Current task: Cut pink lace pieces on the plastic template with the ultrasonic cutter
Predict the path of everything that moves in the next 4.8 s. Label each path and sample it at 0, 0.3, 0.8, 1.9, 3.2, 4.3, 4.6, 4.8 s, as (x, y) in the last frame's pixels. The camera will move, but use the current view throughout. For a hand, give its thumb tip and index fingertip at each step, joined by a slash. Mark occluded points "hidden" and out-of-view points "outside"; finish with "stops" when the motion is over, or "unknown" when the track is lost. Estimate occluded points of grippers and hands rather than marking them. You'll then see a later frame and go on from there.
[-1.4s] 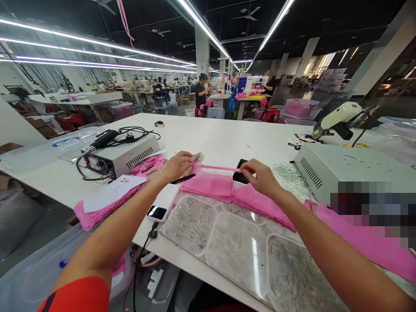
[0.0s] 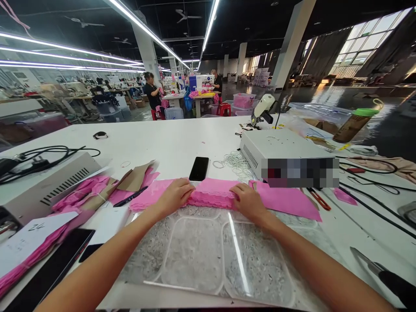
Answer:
pink lace piece: (213, 191) (204, 216) (201, 230) stops
pink lace piece: hidden (217, 192) (209, 193) (210, 191) (285, 241) (287, 262) stops
plain pink fabric piece: (287, 200) (287, 200) (287, 200) (287, 200) (287, 200) (281, 194) (284, 195) (291, 199)
left hand: (192, 190)/(196, 192) (175, 223)/(182, 225) (188, 209)/(190, 210) (196, 190)/(198, 192) (255, 253)/(260, 258) (267, 197)/(265, 190) (270, 192)/(265, 192) (269, 204)/(266, 210)
right hand: (235, 196)/(228, 194) (234, 224)/(224, 225) (222, 206)/(217, 202) (200, 195)/(199, 187) (326, 246)/(336, 260) (286, 206)/(285, 203) (296, 206)/(290, 203) (309, 219)/(301, 215)

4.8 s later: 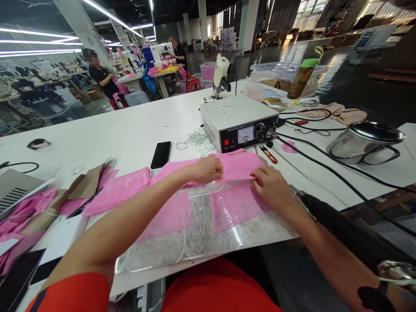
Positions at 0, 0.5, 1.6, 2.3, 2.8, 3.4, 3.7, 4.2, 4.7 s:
plain pink fabric piece: (239, 166) (243, 199) (241, 199) (232, 197) (171, 207) (165, 221) (159, 222) (151, 222) (152, 223)
left hand: (219, 177)/(217, 182) (217, 210)/(218, 219) (216, 214)/(218, 221) (209, 208)/(209, 213) (179, 193)/(189, 210) (157, 216)/(153, 224) (151, 217)/(148, 225) (144, 220)/(145, 225) (140, 223)/(145, 218)
right hand: (256, 179)/(250, 178) (271, 201)/(262, 199) (274, 202)/(262, 197) (264, 197)/(254, 194) (186, 204)/(177, 209) (198, 197)/(198, 197) (197, 199)/(196, 203) (191, 209)/(187, 210) (192, 222)/(188, 224)

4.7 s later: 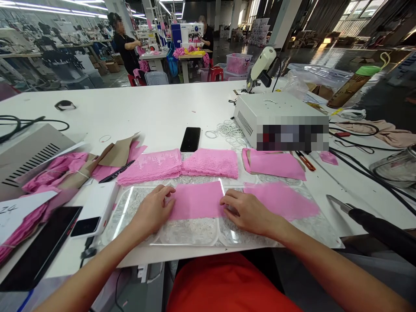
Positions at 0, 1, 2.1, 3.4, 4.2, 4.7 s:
plain pink fabric piece: (196, 200) (199, 192) stops
plain pink fabric piece: (283, 199) (290, 196) (290, 200) (285, 199) stops
left hand: (175, 198)/(176, 194) (260, 215)/(265, 215) (249, 199)/(249, 202) (242, 184)/(242, 187) (253, 210)/(253, 217) (247, 216)/(249, 219)
right hand: (227, 207)/(222, 208) (325, 208)/(315, 201) (323, 215)/(312, 207) (324, 217)/(317, 208) (325, 215)/(318, 205) (326, 211)/(320, 206)

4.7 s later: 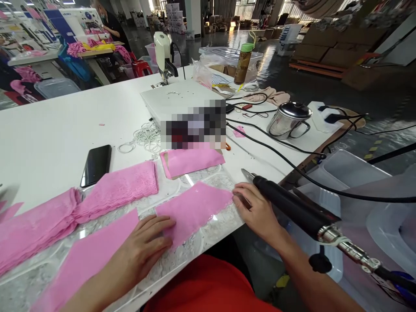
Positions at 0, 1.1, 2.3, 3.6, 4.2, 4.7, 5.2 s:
black handheld ultrasonic cutter: (296, 206) (296, 206) (296, 206) (281, 203) (336, 191) (327, 189) (324, 187)
left hand: (166, 245)/(172, 245) (163, 244)/(174, 242) (216, 211)/(233, 199) (221, 214)/(230, 197) stops
right hand: (236, 197)/(232, 193) (233, 190)/(232, 193) (245, 206)/(235, 197) (249, 200)/(275, 180) (315, 190)/(304, 179) (300, 187)/(294, 182) (293, 187)/(290, 183)

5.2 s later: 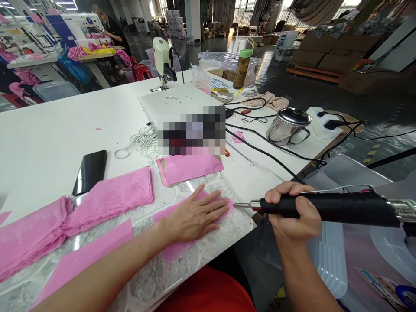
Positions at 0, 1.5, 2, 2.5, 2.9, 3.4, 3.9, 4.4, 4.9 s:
black handheld ultrasonic cutter: (332, 207) (239, 241) (222, 251) (219, 252) (219, 252) (217, 257) (204, 252) (183, 259) (179, 257)
left hand: (220, 226)/(231, 207) (148, 270)/(174, 255) (152, 272)/(175, 260) (153, 272)/(174, 260) (155, 272)/(175, 261) (155, 273)/(175, 261) (94, 306)/(123, 277) (113, 309)/(129, 273) (112, 304)/(127, 270)
right hand: (296, 200)/(292, 196) (235, 262)/(218, 227) (204, 280)/(191, 245) (200, 284)/(185, 250) (198, 287)/(184, 253) (187, 287)/(182, 266) (185, 280)/(174, 250) (142, 290)/(134, 263) (136, 285)/(127, 262)

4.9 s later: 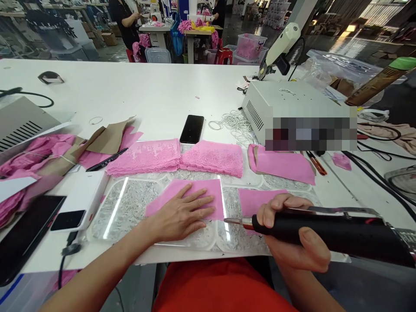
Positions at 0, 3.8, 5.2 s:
black handheld ultrasonic cutter: (325, 231) hidden (169, 207)
left hand: (205, 225)/(216, 210) (135, 232)/(156, 222) (147, 213)/(168, 204)

